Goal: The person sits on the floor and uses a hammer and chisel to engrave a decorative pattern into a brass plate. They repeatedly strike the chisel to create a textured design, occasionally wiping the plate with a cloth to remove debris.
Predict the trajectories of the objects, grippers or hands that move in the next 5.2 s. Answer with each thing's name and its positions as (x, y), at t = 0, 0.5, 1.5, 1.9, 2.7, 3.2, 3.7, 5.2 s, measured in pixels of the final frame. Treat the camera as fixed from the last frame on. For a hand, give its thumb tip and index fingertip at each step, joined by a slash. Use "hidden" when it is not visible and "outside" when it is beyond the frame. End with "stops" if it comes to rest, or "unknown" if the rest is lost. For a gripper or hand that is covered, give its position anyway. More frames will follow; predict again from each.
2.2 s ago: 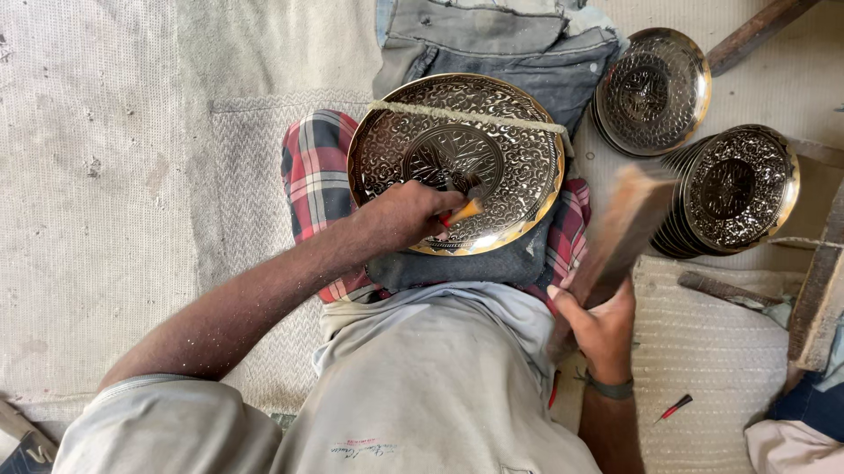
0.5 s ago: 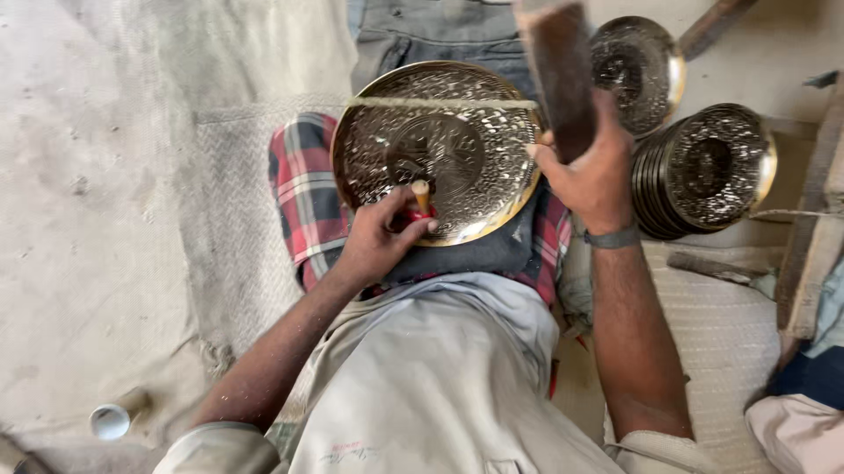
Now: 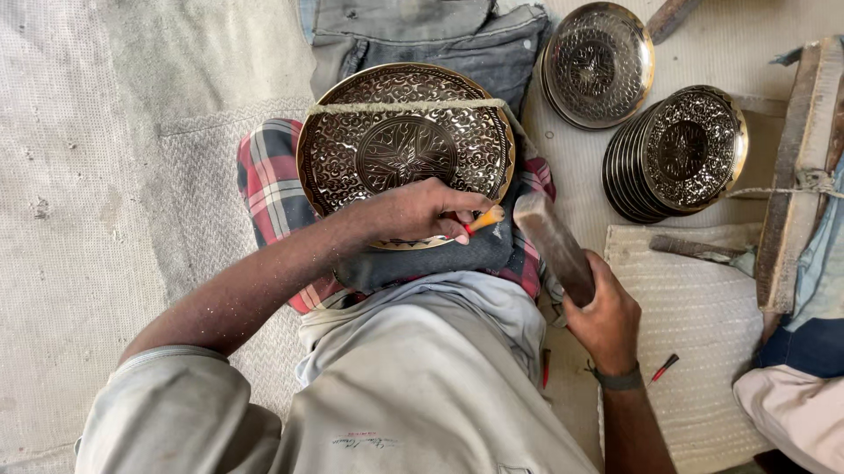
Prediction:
orange and red handled chisel: (479, 222) (480, 254) (471, 234) (460, 223) (461, 263) (460, 263) (455, 244) (460, 219)
wooden block mallet: (563, 259) (566, 282) (579, 252) (580, 225) (549, 293) (535, 290) (565, 269) (543, 132)
engraved brass plate: (406, 154) (406, 154) (406, 154) (406, 154) (406, 154) (406, 154) (406, 154) (415, 169)
left hand: (465, 243)/(497, 209) (465, 264)/(501, 251) (458, 255)/(486, 221) (449, 244)/(469, 206) (447, 272)/(482, 261) (444, 269)/(478, 259) (439, 259)/(472, 233) (451, 243)/(469, 204)
right hand: (566, 289)/(589, 252) (567, 302)/(600, 275) (564, 286)/(584, 256) (571, 267)/(586, 230) (544, 314)/(565, 296) (539, 314)/(559, 290) (540, 306)/(563, 275) (512, 192)/(547, 149)

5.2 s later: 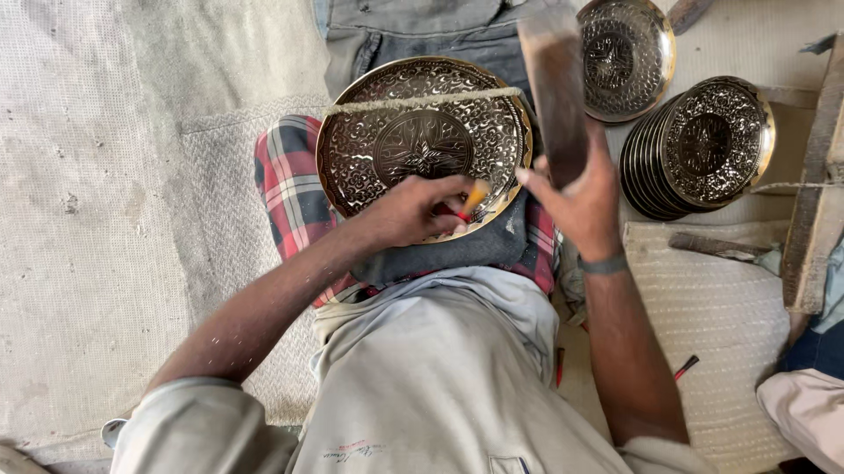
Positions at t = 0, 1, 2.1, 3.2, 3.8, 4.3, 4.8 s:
orange and red handled chisel: (471, 203) (490, 254) (478, 220) (473, 256) (469, 249) (465, 216) (463, 217)
wooden block mallet: (559, 112) (582, 295) (575, 250) (556, 290) (555, 281) (601, 247) (547, 254)
left hand: (461, 228)/(480, 187) (473, 266)/(515, 257) (463, 239)/(488, 210) (452, 263)/(489, 255) (452, 258)/(489, 245) (448, 235)/(473, 212) (446, 238)/(469, 206)
right hand: (526, 175)/(564, 129) (567, 314)/(598, 293) (580, 280)/(596, 237) (554, 309)/(577, 291) (551, 311)/(574, 282) (558, 281)/(583, 257) (554, 284)/(573, 243)

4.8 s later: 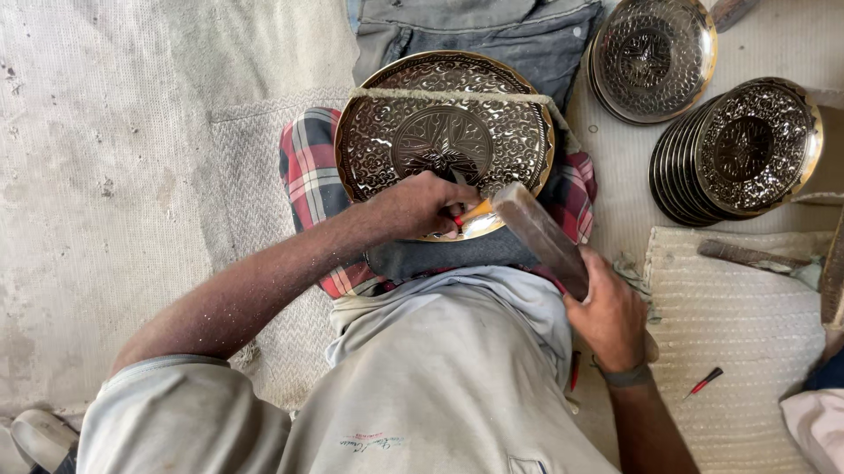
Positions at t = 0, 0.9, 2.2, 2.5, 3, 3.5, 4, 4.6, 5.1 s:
orange and red handled chisel: (471, 213) (471, 187) (471, 189) (470, 194) (466, 195) (468, 194) (466, 195) (461, 199) (457, 203)
wooden block mallet: (557, 253) (606, 207) (587, 186) (586, 221) (576, 224) (574, 201) (583, 199) (549, 227) (543, 234)
left hand: (453, 234)/(477, 202) (472, 213)/(466, 176) (471, 219)/(464, 187) (468, 219)/(467, 184) (465, 222)/(462, 190) (461, 223)/(465, 188) (459, 224)/(465, 188) (453, 221)/(464, 188) (447, 225)/(460, 189)
right hand: (563, 283)/(584, 242) (564, 257)/(610, 203) (594, 232)/(612, 181) (595, 244)/(608, 187) (586, 242)/(605, 193) (575, 249)/(595, 199) (565, 252)/(586, 209) (566, 267)/(577, 221) (558, 270)/(576, 228)

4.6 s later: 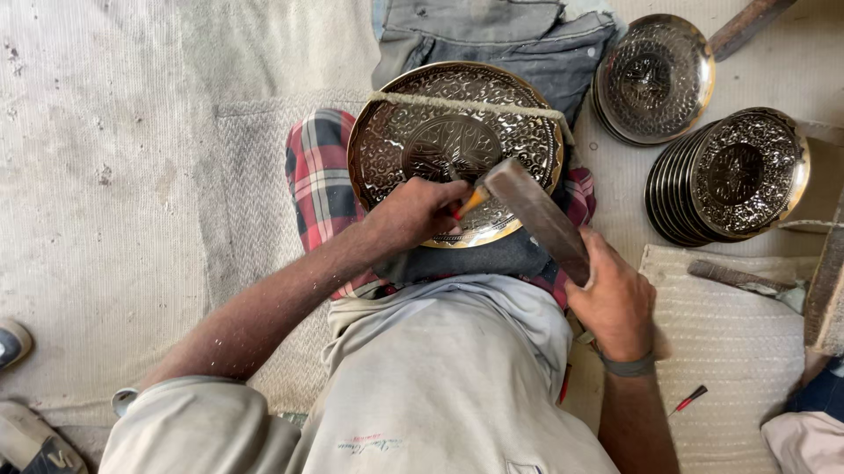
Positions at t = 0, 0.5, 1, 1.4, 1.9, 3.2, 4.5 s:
orange and red handled chisel: (468, 204) (464, 208) (462, 208) (461, 207) (457, 208) (447, 216) (516, 227)
wooden block mallet: (554, 237) (547, 243) (544, 242) (588, 245) (572, 248) (533, 261) (607, 196)
left hand: (458, 226)/(472, 194) (452, 229)/(468, 195) (453, 230)/(466, 200) (450, 232)/(466, 200) (449, 232)/(463, 203) (438, 234)/(460, 206) (500, 248)/(527, 208)
right hand: (568, 277)/(582, 233) (559, 280)/(580, 239) (557, 280)/(575, 242) (553, 283)/(574, 249) (552, 285)/(573, 249) (543, 295)/(562, 260) (563, 239)/(594, 215)

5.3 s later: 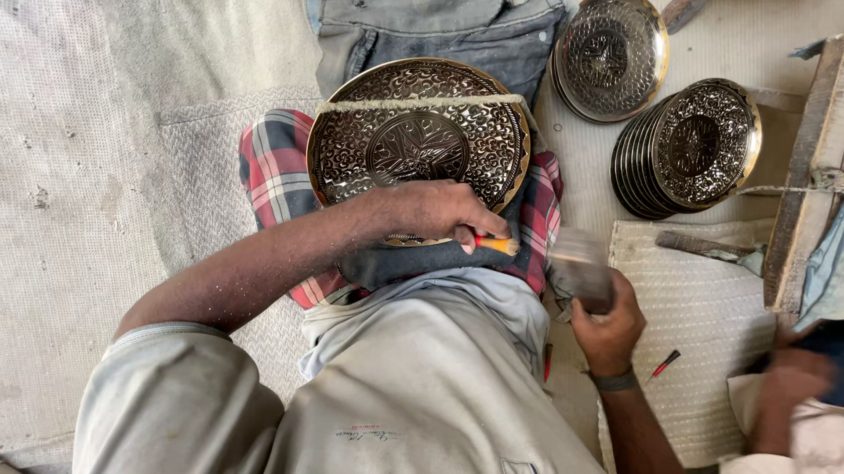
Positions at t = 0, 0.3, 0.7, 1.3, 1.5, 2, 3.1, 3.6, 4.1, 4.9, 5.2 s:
orange and red handled chisel: (491, 244) (490, 240) (484, 222) (480, 205) (477, 199) (476, 199) (477, 240) (473, 230) (465, 209) (312, 188) (333, 209)
wooden block mallet: (584, 276) (574, 281) (568, 255) (611, 204) (603, 202) (597, 217) (583, 272) (547, 265) (601, 227) hidden hidden
left hand: (474, 254)/(513, 241) (473, 249)/(508, 235) (468, 240)/(494, 207) (468, 228)/(486, 190) (467, 226)/(484, 190) (463, 226)/(479, 188) (456, 250)/(492, 237) (455, 241)/(492, 221) (447, 228)/(473, 197) (323, 202)/(318, 177) (341, 221)/(332, 210)
right hand: (576, 294)/(600, 274) (572, 296)/(603, 275) (578, 278)/(601, 242) (593, 247)/(608, 205) (591, 245)/(604, 205) (581, 260)/(598, 213) (550, 299)/(576, 274) (555, 292)/(577, 259) (566, 271)/(584, 231) (573, 230)/(585, 206) (564, 149)/(563, 138)

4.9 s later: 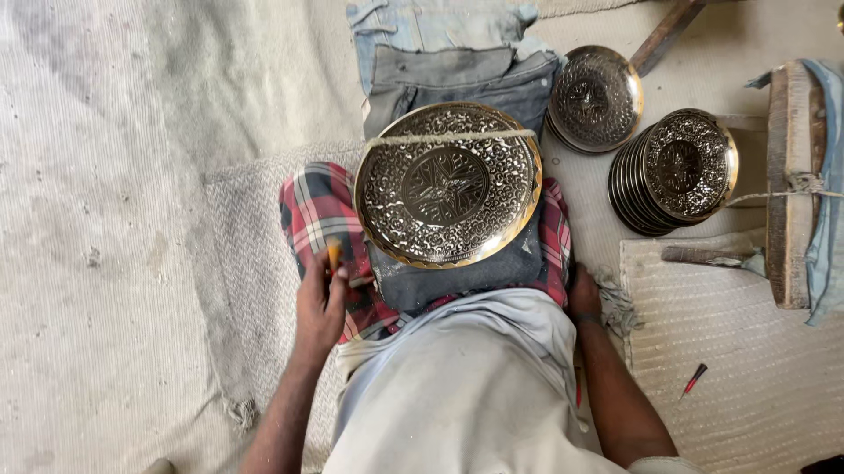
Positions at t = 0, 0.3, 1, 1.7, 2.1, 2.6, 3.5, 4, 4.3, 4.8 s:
orange and red handled chisel: (334, 257) (351, 274) (324, 250) (403, 140) (403, 138) (349, 105) (405, 210) (412, 218) stops
engraved brass plate: (447, 184) (447, 184) (447, 184) (447, 184) (447, 184) (520, 289) (691, 165) (707, 152) stops
engraved brass plate: (595, 96) (595, 96) (595, 96) (595, 96) (595, 96) (595, 96) (595, 96) (595, 96) (704, 0) (727, 33)
pale rope: (450, 137) (450, 137) (450, 137) (512, 111) (538, 113) (490, 118) (498, 132) (510, 125) (511, 127) (500, 140)
left hand: (344, 269)/(338, 246) (359, 284)/(350, 275) (336, 258)/(332, 254) (415, 166)/(406, 136) (407, 145)/(398, 123) (378, 115)/(371, 109) (406, 219)/(402, 200) (405, 227)/(407, 204) stops
right hand: (571, 274)/(579, 251) (552, 202)/(549, 192) (558, 308)/(557, 298) (584, 126)/(581, 116) (581, 152)/(586, 134) (584, 275)/(595, 249) (679, 191)/(648, 204) (599, 136)/(590, 147) (594, 124)/(597, 129) (621, 165)/(628, 134)

